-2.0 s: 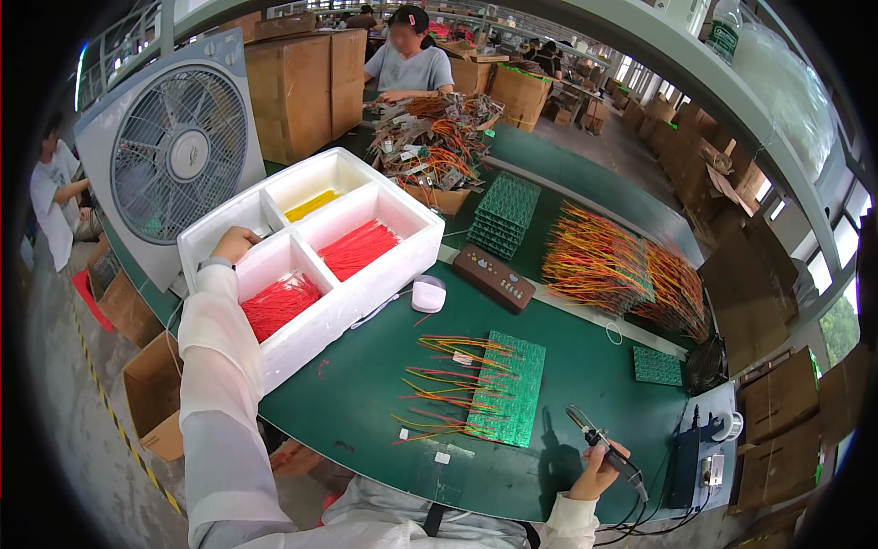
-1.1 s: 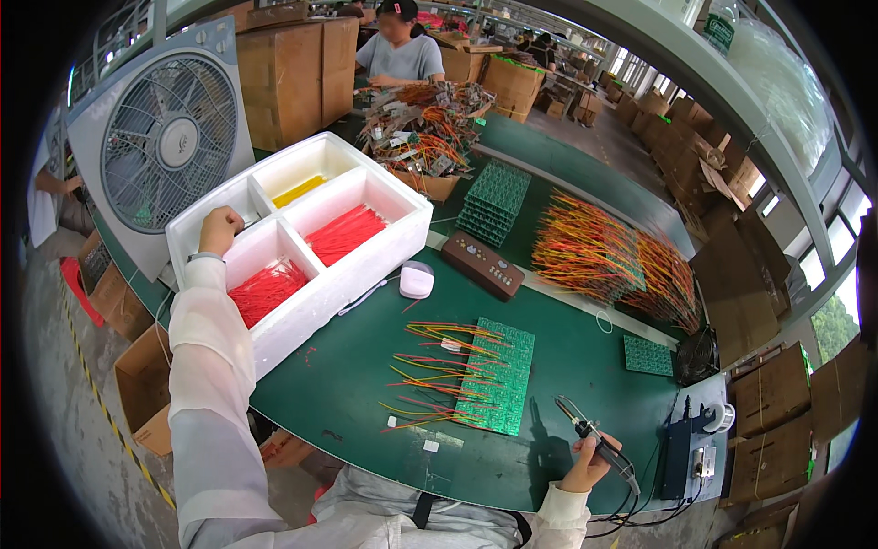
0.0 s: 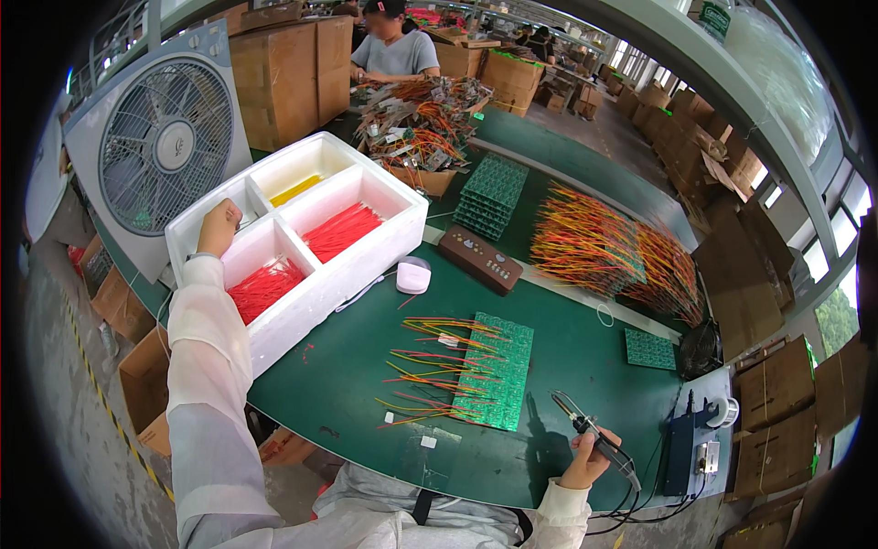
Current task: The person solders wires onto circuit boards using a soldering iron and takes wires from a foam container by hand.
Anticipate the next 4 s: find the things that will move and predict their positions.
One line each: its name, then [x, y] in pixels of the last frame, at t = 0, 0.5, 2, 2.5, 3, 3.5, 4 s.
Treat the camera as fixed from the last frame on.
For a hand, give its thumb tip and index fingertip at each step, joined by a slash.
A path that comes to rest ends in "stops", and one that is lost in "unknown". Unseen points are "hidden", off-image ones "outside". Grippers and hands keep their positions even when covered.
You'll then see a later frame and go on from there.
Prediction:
soldering iron: [594, 434] [595, 434] [574, 441] [566, 449] stops
left hand: [233, 215]/[234, 216] [234, 215]/[233, 215] [474, 419]/[476, 413] stops
right hand: [588, 434]/[598, 429] [590, 434]/[598, 429] [564, 441]/[576, 433] [555, 449]/[565, 442] [553, 447]/[559, 441] [563, 443]/[566, 438] [560, 444]/[565, 438]

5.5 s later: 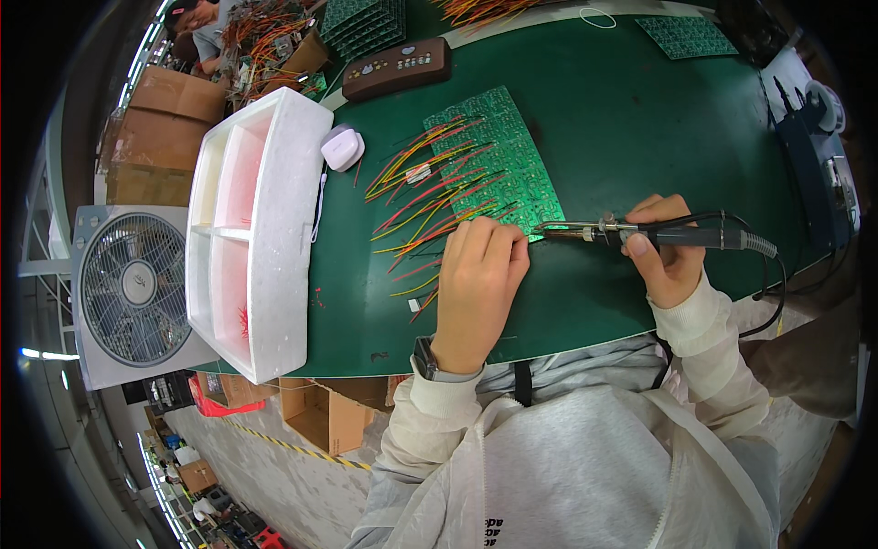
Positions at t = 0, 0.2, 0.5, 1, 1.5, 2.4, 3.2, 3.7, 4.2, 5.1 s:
soldering iron: [645, 235] [644, 234] [644, 234] [644, 234] [644, 234] [643, 235] [643, 234] [642, 236] [643, 237] [670, 227]

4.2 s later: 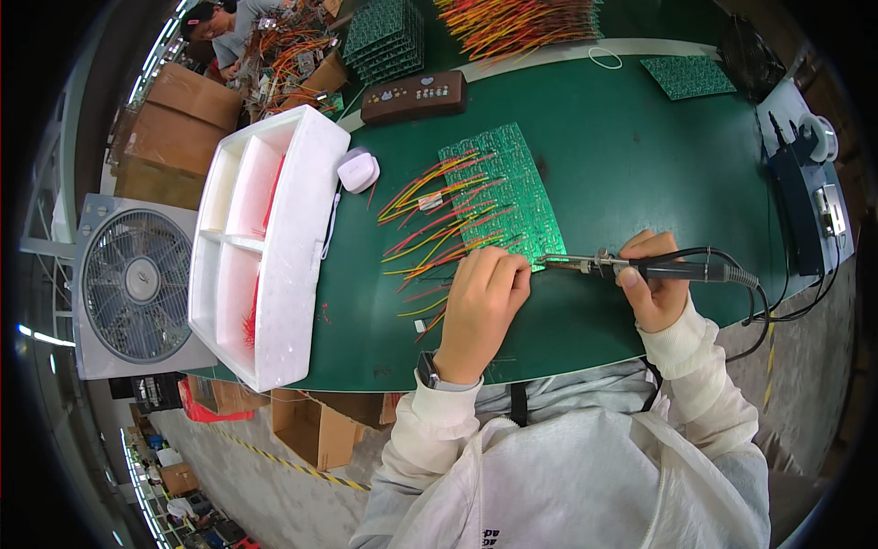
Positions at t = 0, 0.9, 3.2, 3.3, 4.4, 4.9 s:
soldering iron: [637, 269] [662, 259] [671, 261] [672, 260] [692, 233] [698, 233]
right hand: [622, 272]/[631, 254] [646, 260]/[654, 245] [658, 258]/[664, 244] [658, 258]/[665, 244] [682, 234]/[694, 218] [690, 238]/[697, 223]

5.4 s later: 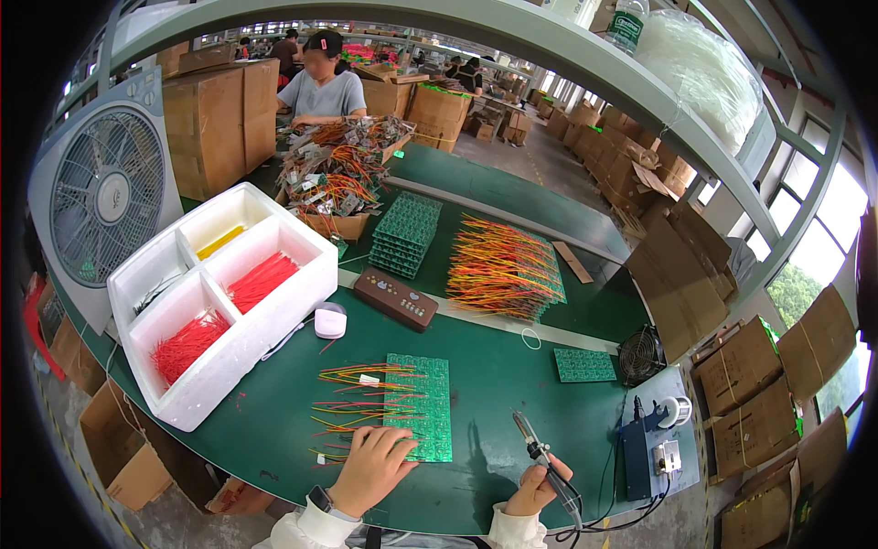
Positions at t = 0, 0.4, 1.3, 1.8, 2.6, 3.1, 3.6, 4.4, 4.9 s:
right hand: [541, 469]/[548, 458] [541, 469]/[549, 458] [538, 470]/[546, 459] [535, 466]/[541, 455] [539, 459]/[544, 447] [527, 458]/[533, 449] [533, 461]/[542, 449] [524, 459]/[537, 449] [528, 454]/[542, 444]

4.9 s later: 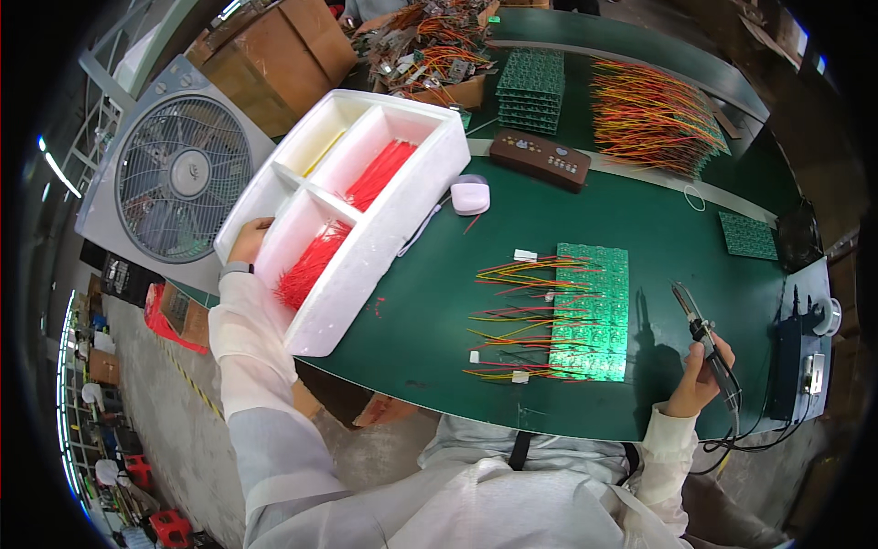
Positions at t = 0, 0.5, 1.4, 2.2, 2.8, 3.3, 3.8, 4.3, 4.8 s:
soldering iron: [708, 344] [705, 350] [704, 343] [702, 344] [703, 346] [704, 353] [705, 353] [706, 354] [710, 305]
thin yellow wire: hidden hidden hidden hidden hidden hidden hidden [334, 140] [379, 168]
left hand: [279, 227]/[276, 221] [277, 228]/[278, 228] [278, 226]/[279, 229] [272, 237]/[272, 235] [268, 226]/[268, 224] [338, 142]/[340, 134] [346, 152]/[344, 150] [337, 138]/[334, 140] [583, 157]/[577, 156]
right hand: [695, 347]/[710, 336] [698, 345]/[709, 336] [700, 349]/[712, 335] [694, 348]/[706, 336] [695, 349]/[708, 339] [691, 352]/[703, 342] [694, 354]/[706, 347] [694, 352]/[705, 348] [700, 298]/[711, 296]

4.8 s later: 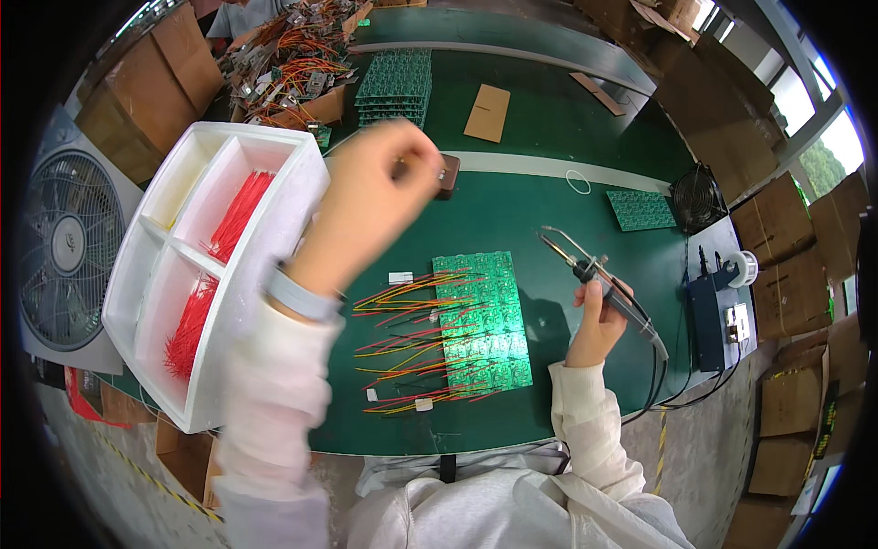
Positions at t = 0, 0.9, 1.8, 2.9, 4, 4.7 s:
soldering iron: [604, 285] [572, 304] [570, 305] [564, 308] [597, 301] [584, 309]
thin yellow wire: [224, 205] [393, 289] hidden [399, 287] [449, 281] [449, 281]
left hand: [435, 163]/[428, 163] [469, 278]/[467, 274] unknown
right hand: [591, 281]/[603, 276] [553, 297]/[561, 294] [550, 300]/[558, 299] [538, 306]/[553, 297] [577, 302]/[595, 292] [560, 305]/[576, 298]

